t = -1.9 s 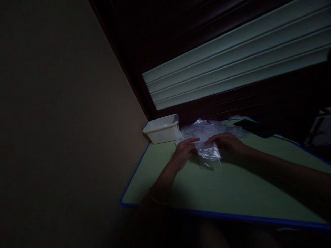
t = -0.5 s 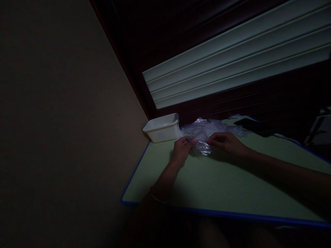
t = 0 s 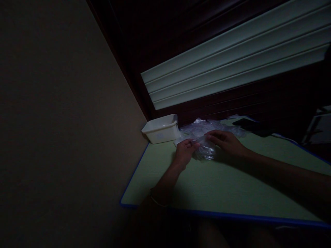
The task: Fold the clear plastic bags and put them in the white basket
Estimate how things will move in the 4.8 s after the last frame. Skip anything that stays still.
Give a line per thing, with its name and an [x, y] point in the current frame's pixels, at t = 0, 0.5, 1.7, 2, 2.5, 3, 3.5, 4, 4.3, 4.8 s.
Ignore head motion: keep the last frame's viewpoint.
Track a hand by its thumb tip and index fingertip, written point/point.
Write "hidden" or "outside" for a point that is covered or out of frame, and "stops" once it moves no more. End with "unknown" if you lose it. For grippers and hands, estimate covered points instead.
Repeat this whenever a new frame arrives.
left hand: [201, 144]/[199, 141] [196, 140]/[192, 139] [198, 139]/[196, 138] [195, 139]/[196, 139] [193, 139]/[192, 136] [192, 138]/[190, 137] [195, 138]/[194, 137] [198, 140]/[198, 140] [201, 143]/[201, 145] [200, 142]/[199, 144]
right hand: [207, 137]/[205, 139] [209, 134]/[209, 138] [208, 135]/[208, 140] [208, 135]/[208, 140] [209, 134]/[208, 137] [209, 135]/[208, 138] [209, 134]/[208, 138] [209, 135]/[208, 139] [209, 135]/[208, 139] [206, 139]/[208, 146]

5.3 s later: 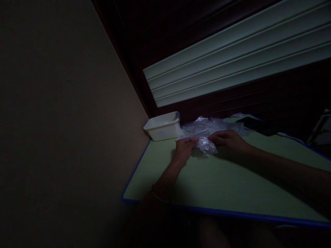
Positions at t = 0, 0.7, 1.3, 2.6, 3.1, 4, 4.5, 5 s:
clear plastic bag: [204, 145] [205, 145] [210, 154] [205, 146] [206, 145] [207, 143] [207, 145] [206, 147]
left hand: [198, 138]/[199, 141] [199, 138]/[199, 141] [208, 153]/[205, 155] [202, 144]/[199, 143] [203, 143]/[201, 144] [201, 143]/[200, 139] [198, 144]/[199, 143] [206, 146]/[204, 144]
right hand: [209, 138]/[210, 143] [208, 141]/[212, 147] [214, 136]/[215, 143] [208, 140]/[215, 147] [209, 139]/[214, 146] [214, 140]/[209, 138] [217, 139]/[212, 142] [214, 144]/[211, 146]

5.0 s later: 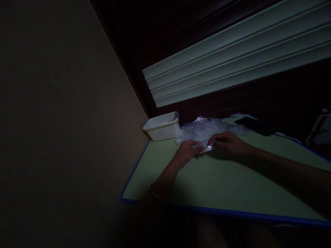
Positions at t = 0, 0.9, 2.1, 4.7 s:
clear plastic bag: [205, 147] [202, 155] [206, 162] [208, 154]
left hand: [205, 146]/[203, 144] [203, 143]/[203, 144] [206, 147]/[203, 149] [201, 140]/[216, 147]
right hand: [213, 144]/[210, 146] [208, 148]/[211, 152] [211, 154]/[215, 158] unknown

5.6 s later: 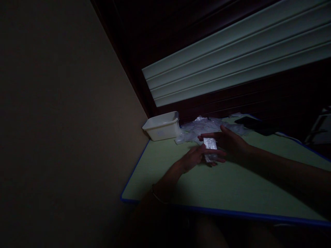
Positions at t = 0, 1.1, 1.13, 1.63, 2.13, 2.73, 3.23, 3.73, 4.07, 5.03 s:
clear plastic bag: [210, 150] [214, 141] [214, 141] [209, 153] [209, 152] [211, 148] [212, 146] stops
left hand: [204, 143]/[224, 154] [199, 140]/[221, 156] [197, 139]/[219, 155] [194, 136]/[211, 143] [197, 139]/[214, 146] [201, 141]/[220, 153] [201, 142]/[221, 154] [205, 145]/[223, 156] [206, 147]/[223, 156] [199, 144]/[209, 157]
right hand: [218, 126]/[200, 137] [224, 119]/[207, 130] [224, 119]/[206, 130] [214, 130]/[197, 139] [215, 130]/[197, 139] [219, 123]/[202, 135] [221, 122]/[203, 133] stops

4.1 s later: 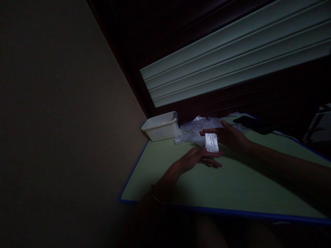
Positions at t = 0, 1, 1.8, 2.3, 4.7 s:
clear plastic bag: [212, 143] [211, 143] [208, 154] [209, 151] [209, 154]
left hand: [204, 146]/[222, 155] [198, 143]/[208, 156] [198, 141]/[212, 145] [201, 143]/[217, 148] [198, 139]/[215, 146]
right hand: [220, 120]/[203, 132] [220, 120]/[202, 131] [212, 131]/[196, 141] unknown

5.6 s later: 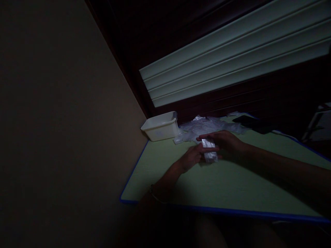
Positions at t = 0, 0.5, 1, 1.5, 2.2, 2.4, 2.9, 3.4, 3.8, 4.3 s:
clear plastic bag: [209, 151] [210, 151] [210, 150] [211, 149] [210, 148] [210, 147] [210, 145] [211, 146] [211, 142] [212, 142]
left hand: [201, 142]/[219, 151] [202, 143]/[219, 152] [203, 143]/[221, 151] [203, 143]/[222, 152] [205, 144]/[222, 153] [205, 143]/[222, 152] [206, 144]/[223, 153] stops
right hand: [208, 134]/[198, 135] [208, 135]/[199, 139] [207, 132]/[200, 138] [207, 132]/[201, 137] [207, 131]/[202, 135] [209, 131]/[202, 135] [210, 129]/[204, 133] stops

